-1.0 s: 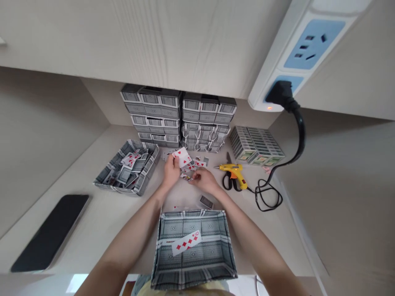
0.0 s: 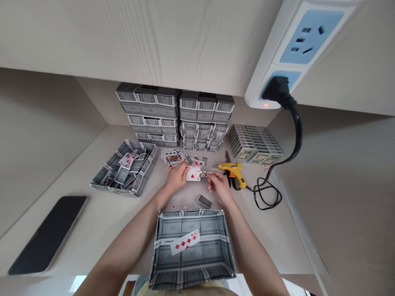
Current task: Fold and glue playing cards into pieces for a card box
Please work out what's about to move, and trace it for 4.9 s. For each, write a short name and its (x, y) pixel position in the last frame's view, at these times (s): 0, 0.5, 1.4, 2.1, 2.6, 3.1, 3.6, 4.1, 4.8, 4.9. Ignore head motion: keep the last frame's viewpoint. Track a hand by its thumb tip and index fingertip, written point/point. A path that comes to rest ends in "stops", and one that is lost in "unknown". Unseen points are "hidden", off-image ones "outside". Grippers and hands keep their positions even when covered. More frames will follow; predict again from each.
folded hearts playing card: (194, 173) (196, 176) (196, 181) (196, 184) (193, 173) (143, 157) (129, 166) stops
small face-card scrap: (203, 174) (205, 174) (204, 176) (203, 176) (199, 163) (141, 141) hidden hidden hidden hidden
folded diamonds playing card: (205, 201) (205, 201) (205, 201) (205, 201) (205, 201) (205, 201) (205, 201) (205, 201) (206, 198) (205, 193)
gray-backed face playing card: (173, 158) (173, 158) (173, 158) (173, 158) (173, 158) (173, 158) (173, 158) (174, 158) (185, 182) (190, 183)
left hand: (188, 169)/(190, 169) (190, 171)/(193, 171) (199, 176)/(200, 169) (201, 177)/(197, 183) (194, 164)/(187, 173) (138, 148)/(131, 159) (136, 144)/(129, 137) (174, 162)/(176, 161) (188, 175)/(189, 170) (191, 177)/(192, 174)
right hand: (208, 174)/(209, 178) (208, 174)/(211, 179) (206, 175)/(207, 180) (205, 175)/(205, 180) (211, 173)/(204, 176) (209, 176)/(205, 177) (231, 171)/(235, 169) (231, 170)/(235, 169) (203, 195)/(202, 192) (205, 186)/(203, 187)

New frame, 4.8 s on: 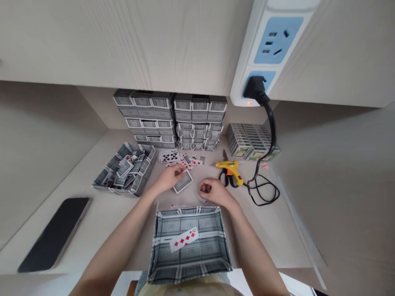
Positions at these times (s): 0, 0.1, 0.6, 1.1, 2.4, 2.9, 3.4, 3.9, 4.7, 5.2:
yellow hot glue gun: (231, 168) (231, 168) (231, 168) (230, 167) (220, 164) (227, 162) (230, 166) stops
folded diamonds playing card: (204, 196) (202, 191) (202, 187) (191, 168) (195, 172) (191, 169) (176, 160) (174, 164) (180, 161) (183, 163)
small red diamond card scrap: hidden hidden hidden hidden hidden hidden (194, 162) (191, 166) (193, 173) (192, 174)
gray-backed face playing card: (183, 182) (188, 182) (190, 186) (185, 183) stops
left hand: (186, 174)/(187, 170) (188, 176)/(190, 174) (201, 187)/(198, 189) (189, 170)/(186, 172) (190, 173)/(187, 178) (184, 170)/(182, 174) (171, 163)/(171, 164) (167, 166)/(169, 160) (174, 162)/(173, 161) (177, 163)/(175, 164)
right hand: (200, 193)/(199, 191) (203, 185)/(200, 185) (203, 178)/(200, 179) (226, 172)/(234, 169) (222, 172)/(227, 165) (227, 170)/(233, 164) (224, 169)/(239, 165) (191, 169)/(193, 160) (192, 166)/(194, 171) (198, 174)/(202, 177)

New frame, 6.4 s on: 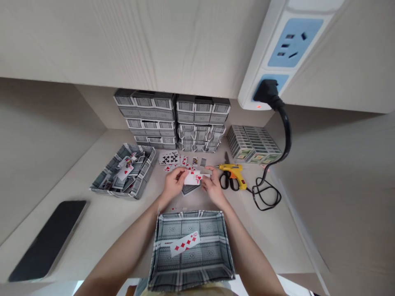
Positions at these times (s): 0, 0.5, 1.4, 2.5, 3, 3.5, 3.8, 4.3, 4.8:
folded diamonds playing card: (193, 178) (194, 181) (193, 186) (164, 161) (127, 168) hidden hidden hidden hidden
small red diamond card scrap: (204, 176) (205, 176) (202, 175) (166, 146) (128, 154) (123, 162) hidden hidden hidden
gray-backed black-suit playing card: (170, 158) (170, 158) (170, 158) (170, 158) (170, 158) (170, 158) (171, 158) (193, 172) (201, 172)
left hand: (187, 173)/(188, 173) (188, 177)/(190, 176) (197, 180)/(196, 182) (161, 151)/(158, 161) (125, 161)/(120, 172) (159, 159)/(157, 154) (171, 164)/(174, 160) (193, 169)/(188, 176) (201, 181)/(201, 165)
right hand: (203, 177)/(205, 170) (204, 177)/(205, 169) (200, 180)/(200, 172) (203, 176)/(199, 179) (204, 176)/(200, 179) (227, 168)/(224, 166) (211, 175)/(208, 173) (190, 187)/(202, 161) (194, 184)/(202, 166)

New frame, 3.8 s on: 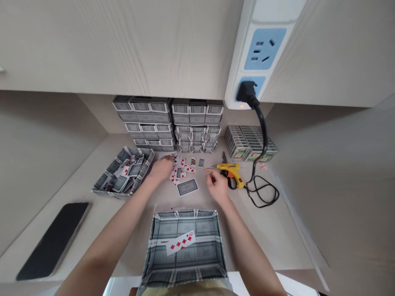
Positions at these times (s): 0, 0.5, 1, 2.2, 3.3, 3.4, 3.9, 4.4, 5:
gray-backed black-suit playing card: (170, 160) (191, 172) (197, 171) (192, 179) (192, 182) (192, 182) (191, 180) stops
left hand: (170, 165)/(172, 161) (190, 169)/(186, 176) (198, 180)/(198, 165) (192, 177)/(190, 176) (193, 179)/(191, 179) (193, 179)/(191, 179) (192, 178)/(190, 178) stops
right hand: (208, 174)/(205, 173) (188, 187)/(198, 161) (191, 183)/(199, 166) (195, 178)/(194, 176) (198, 175)/(198, 178) (198, 176)/(198, 178) (196, 176)/(197, 182) (195, 176)/(194, 184) (194, 177)/(193, 186)

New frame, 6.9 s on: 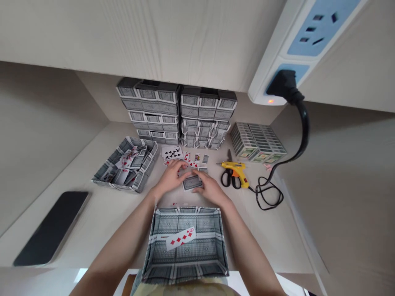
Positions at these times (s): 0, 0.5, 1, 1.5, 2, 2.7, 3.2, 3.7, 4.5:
gray-backed face playing card: (193, 183) (195, 189) (193, 169) (192, 167) (194, 171) stops
left hand: (191, 174)/(190, 168) (190, 171)/(190, 172) (193, 175)/(195, 163) (192, 169)/(191, 155) (195, 172)/(196, 162) (193, 168)/(196, 168) stops
right hand: (194, 191)/(192, 171) (192, 190)/(196, 182) (199, 176)/(200, 175) (198, 172)/(198, 176) (199, 172)/(199, 172) (196, 173)/(195, 174) (197, 173)/(197, 172) stops

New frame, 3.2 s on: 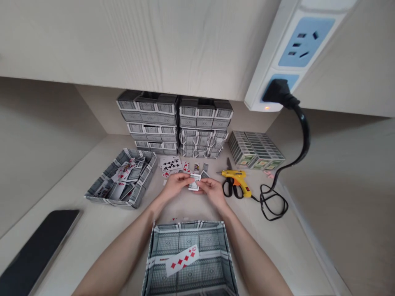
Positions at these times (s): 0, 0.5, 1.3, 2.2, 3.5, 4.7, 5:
gray-backed face playing card: (194, 182) (195, 183) (195, 183) (195, 184) (194, 186) (194, 191) (195, 192)
left hand: (195, 180)/(193, 180) (195, 180)/(195, 180) (194, 180)/(194, 181) (194, 179)/(188, 184) (193, 178)/(192, 183) (196, 180)/(192, 190) (197, 180)/(194, 190)
right hand: (198, 183)/(198, 183) (199, 183)/(198, 184) (198, 185)/(200, 184) (196, 185)/(200, 186) (197, 184)/(199, 185) (196, 189)/(198, 192) (196, 189)/(198, 192)

